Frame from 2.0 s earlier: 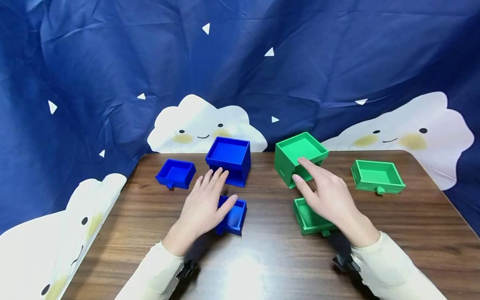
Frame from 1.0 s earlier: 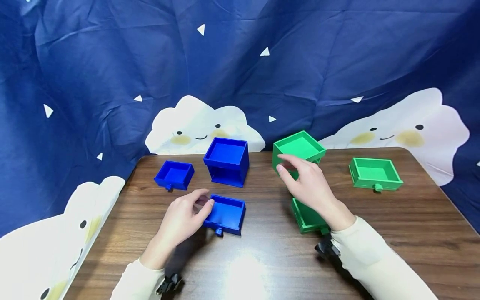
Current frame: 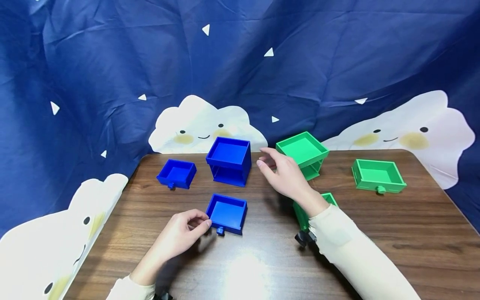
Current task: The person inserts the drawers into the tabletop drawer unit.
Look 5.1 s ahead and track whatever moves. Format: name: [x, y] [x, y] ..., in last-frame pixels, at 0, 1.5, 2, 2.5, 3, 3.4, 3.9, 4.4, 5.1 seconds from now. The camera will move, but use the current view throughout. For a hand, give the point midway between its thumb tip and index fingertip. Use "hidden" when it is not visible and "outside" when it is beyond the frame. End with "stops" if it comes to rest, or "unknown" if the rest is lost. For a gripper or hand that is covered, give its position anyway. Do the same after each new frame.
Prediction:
small blue drawer: [227, 213] [225, 213] [225, 213] [224, 213] [223, 213] [222, 213] [222, 213] [220, 206] [220, 195]
left hand: [216, 222] [227, 235] [229, 233] [227, 231] [226, 229] [224, 228] [224, 226] [223, 220] [225, 207]
right hand: [265, 156] [250, 149] stops

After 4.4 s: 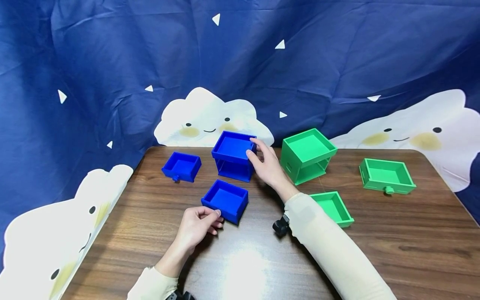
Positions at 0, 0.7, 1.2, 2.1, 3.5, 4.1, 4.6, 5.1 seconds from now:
small blue drawer: [225, 201] [225, 190] [226, 184] [227, 181] stops
left hand: [227, 214] [230, 202] [230, 196] [231, 195] [230, 194] [231, 192] stops

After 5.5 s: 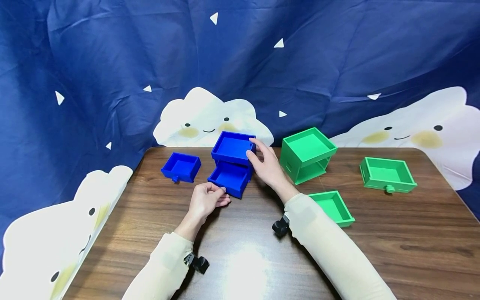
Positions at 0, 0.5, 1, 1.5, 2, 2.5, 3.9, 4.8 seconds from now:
left hand: [231, 191] [234, 193] [235, 190] [236, 187] [237, 184] [239, 180] [236, 180] [218, 185]

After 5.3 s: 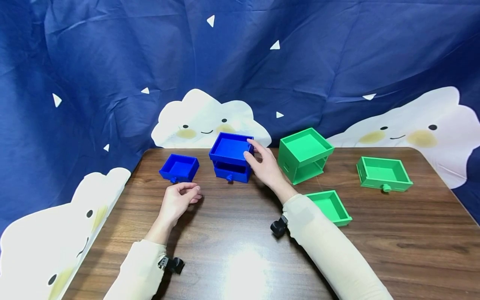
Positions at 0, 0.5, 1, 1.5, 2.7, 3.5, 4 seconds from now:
left hand: [204, 186] [193, 184] [182, 184] [179, 183] [183, 180] [180, 181] [180, 184]

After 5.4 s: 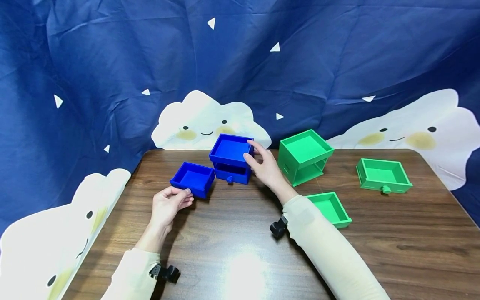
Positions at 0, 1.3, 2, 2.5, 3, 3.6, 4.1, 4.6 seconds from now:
small blue drawer: [193, 179] [206, 180] [215, 179] [219, 180] [222, 179] [223, 178] stops
left hand: [193, 193] [208, 194] [217, 193] [222, 194] [224, 194] [226, 193] [228, 191] [228, 189]

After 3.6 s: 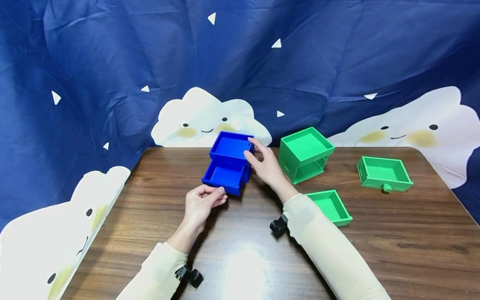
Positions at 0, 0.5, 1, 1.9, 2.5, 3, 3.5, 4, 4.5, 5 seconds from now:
small blue drawer: [223, 176] [225, 174] [225, 173] [227, 170] [228, 168] stops
left hand: [227, 191] [228, 189] [229, 187] [232, 182] [233, 177] [234, 174] [236, 171] [236, 168] [234, 170] [235, 178]

